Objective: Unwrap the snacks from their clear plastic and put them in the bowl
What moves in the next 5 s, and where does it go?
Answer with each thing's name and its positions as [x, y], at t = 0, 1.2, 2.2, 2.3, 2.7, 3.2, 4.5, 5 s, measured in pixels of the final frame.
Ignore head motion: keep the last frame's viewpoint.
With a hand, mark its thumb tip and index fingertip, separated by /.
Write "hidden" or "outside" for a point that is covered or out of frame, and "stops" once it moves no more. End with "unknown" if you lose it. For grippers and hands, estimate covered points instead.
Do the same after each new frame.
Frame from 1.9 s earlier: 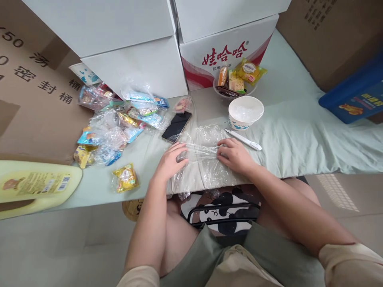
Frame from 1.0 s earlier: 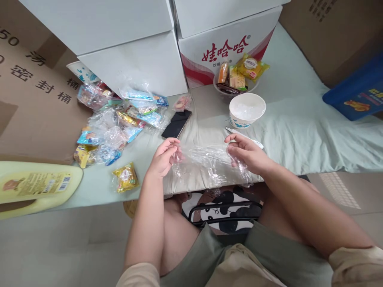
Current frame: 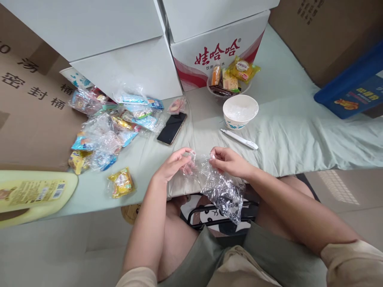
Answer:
clear plastic wrap: [218, 185] [212, 173] [209, 174] [209, 176] [212, 184] [209, 173] [210, 170] [200, 172]
left hand: [193, 156]/[193, 154] [198, 152]/[194, 150] [199, 157]/[197, 155] [201, 159]/[199, 156] [202, 165]/[202, 161] [195, 156]/[194, 155] [192, 155]/[184, 154] [195, 155]/[189, 151]
right hand: [206, 164]/[214, 162] [211, 153]/[216, 153] [211, 157]/[212, 159] [210, 160]/[211, 162] [208, 165]/[210, 168] [211, 154]/[212, 157] [216, 157]/[217, 155] [205, 173]/[211, 177]

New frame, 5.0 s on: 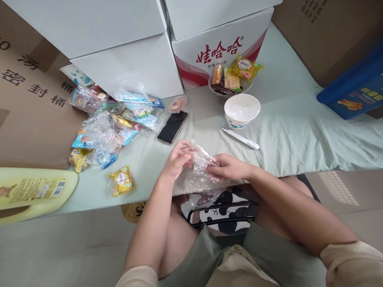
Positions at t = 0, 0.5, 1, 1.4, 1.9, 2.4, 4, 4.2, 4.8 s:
clear plastic wrap: [200, 171] [210, 137] [205, 140] [205, 139] [213, 144] [216, 142] hidden hidden hidden
light blue snack packet: [136, 100] [136, 100] [136, 100] [136, 100] [136, 100] [136, 100] [136, 100] [131, 97] [121, 84]
clear plastic wrap: [134, 95] [134, 95] [134, 95] [134, 95] [134, 95] [134, 95] [134, 95] [131, 93] [124, 82]
left hand: [195, 154]/[190, 150] [199, 155]/[196, 151] [215, 155]/[212, 145] [210, 143]/[209, 137] [215, 153]/[210, 139] [221, 148]/[210, 138] [142, 123]/[136, 115] [140, 100]/[126, 92] [132, 89]/[121, 82]
right hand: [205, 172]/[212, 176] [216, 140]/[217, 143] [210, 158]/[206, 149] [216, 151]/[216, 140] [220, 153]/[215, 154] [223, 146]/[218, 142] [205, 164]/[203, 164] stops

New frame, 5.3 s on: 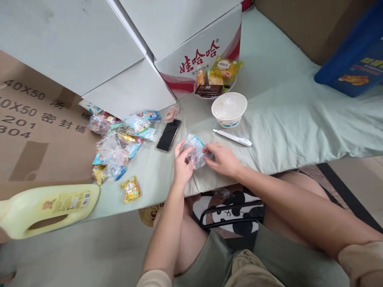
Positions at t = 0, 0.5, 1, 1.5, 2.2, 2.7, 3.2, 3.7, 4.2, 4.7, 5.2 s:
light blue snack packet: [195, 150] [204, 147] [198, 148] [195, 142] [200, 150] [203, 145] [202, 146] [202, 147] [203, 146] [205, 147] [202, 148]
clear plastic wrap: [195, 151] [203, 147] [197, 148] [195, 143] [198, 151] [189, 150] [196, 148] [199, 149] stops
white pen-shaped knife: [233, 138] [233, 138] [233, 138] [208, 142] [226, 133] stops
left hand: [197, 156]/[196, 149] [204, 156]/[206, 149] [196, 148]/[192, 142] [197, 146]/[188, 142] [200, 154]/[196, 145] [174, 149]/[174, 147] [181, 151]/[183, 149] [186, 152]/[189, 150] [188, 150]/[190, 149] [194, 153]/[194, 151] [191, 149]/[192, 153]
right hand: [206, 158]/[203, 154] [206, 150]/[204, 143] [208, 148]/[205, 143] [214, 145]/[210, 146] [210, 155]/[206, 152] [221, 143]/[214, 141] [216, 146]/[214, 149] [215, 151]/[213, 154] [212, 154]/[213, 153] [221, 142]/[217, 141] [212, 152]/[210, 151]

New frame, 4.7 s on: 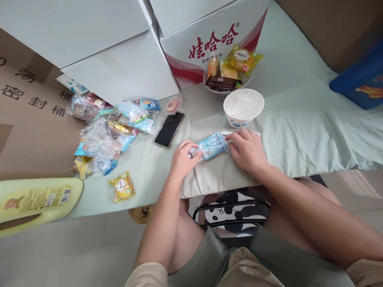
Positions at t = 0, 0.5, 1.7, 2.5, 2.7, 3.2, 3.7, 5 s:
light blue snack packet: [211, 146] [208, 148] [210, 147] [210, 147] [210, 148] [210, 147] [207, 149] [207, 157]
clear plastic wrap: [208, 147] [205, 148] [207, 150] [207, 150] [207, 150] [206, 150] [200, 153] [199, 153]
left hand: [199, 152]/[199, 149] [196, 147]/[196, 151] [196, 151]/[198, 152] [197, 153]/[198, 152] [196, 152]/[198, 153] [199, 153]/[201, 151] [182, 152]/[186, 150] [190, 143]/[187, 146]
right hand: [230, 142]/[225, 141] [220, 153]/[216, 151] [219, 156]/[217, 158] [219, 157]/[217, 158] [219, 156]/[217, 158] [218, 156]/[217, 158] [226, 146]/[226, 148] [218, 151]/[213, 146]

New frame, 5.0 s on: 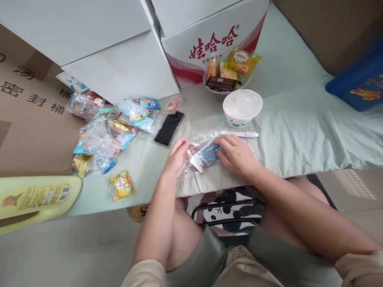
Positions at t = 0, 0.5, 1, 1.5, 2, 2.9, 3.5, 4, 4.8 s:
light blue snack packet: [206, 155] [203, 157] [205, 155] [218, 154] [229, 135] [222, 64] [226, 73] stops
clear plastic wrap: [199, 151] [199, 153] [196, 153] [203, 155] [202, 154] [210, 152] [209, 155] [206, 158] [212, 155]
left hand: [190, 142]/[187, 145] [187, 142]/[184, 144] [182, 142]/[179, 144] [180, 143]/[180, 147] [175, 148]/[180, 149] [181, 145]/[184, 148] [183, 145]/[186, 149] [199, 182]/[201, 168] [178, 153]/[174, 154]
right hand: [217, 150]/[212, 145] [215, 153]/[205, 145] [213, 155]/[205, 142] [217, 159]/[211, 154] [214, 146]/[231, 142] [215, 62]/[231, 64] [216, 133]/[207, 129] [219, 175]/[216, 157] [248, 149]/[247, 137]

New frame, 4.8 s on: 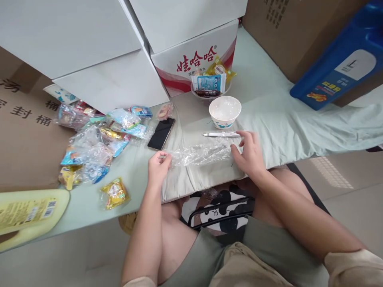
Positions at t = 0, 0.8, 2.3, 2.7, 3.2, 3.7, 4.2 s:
clear plastic wrap: [202, 155] [194, 155] [194, 158] [194, 159] [186, 163] [187, 162] [194, 164]
left hand: [171, 156]/[167, 157] [167, 156]/[164, 155] [174, 153]/[170, 150] [175, 151]/[172, 150] [179, 152]/[176, 150] [173, 147]/[170, 147] [181, 148]/[178, 147]
right hand: [232, 146]/[231, 136] [215, 162]/[212, 155] [215, 162]/[213, 161] [214, 161]/[213, 161] [200, 158]/[195, 149] [199, 153]/[202, 157] [202, 167]/[195, 150]

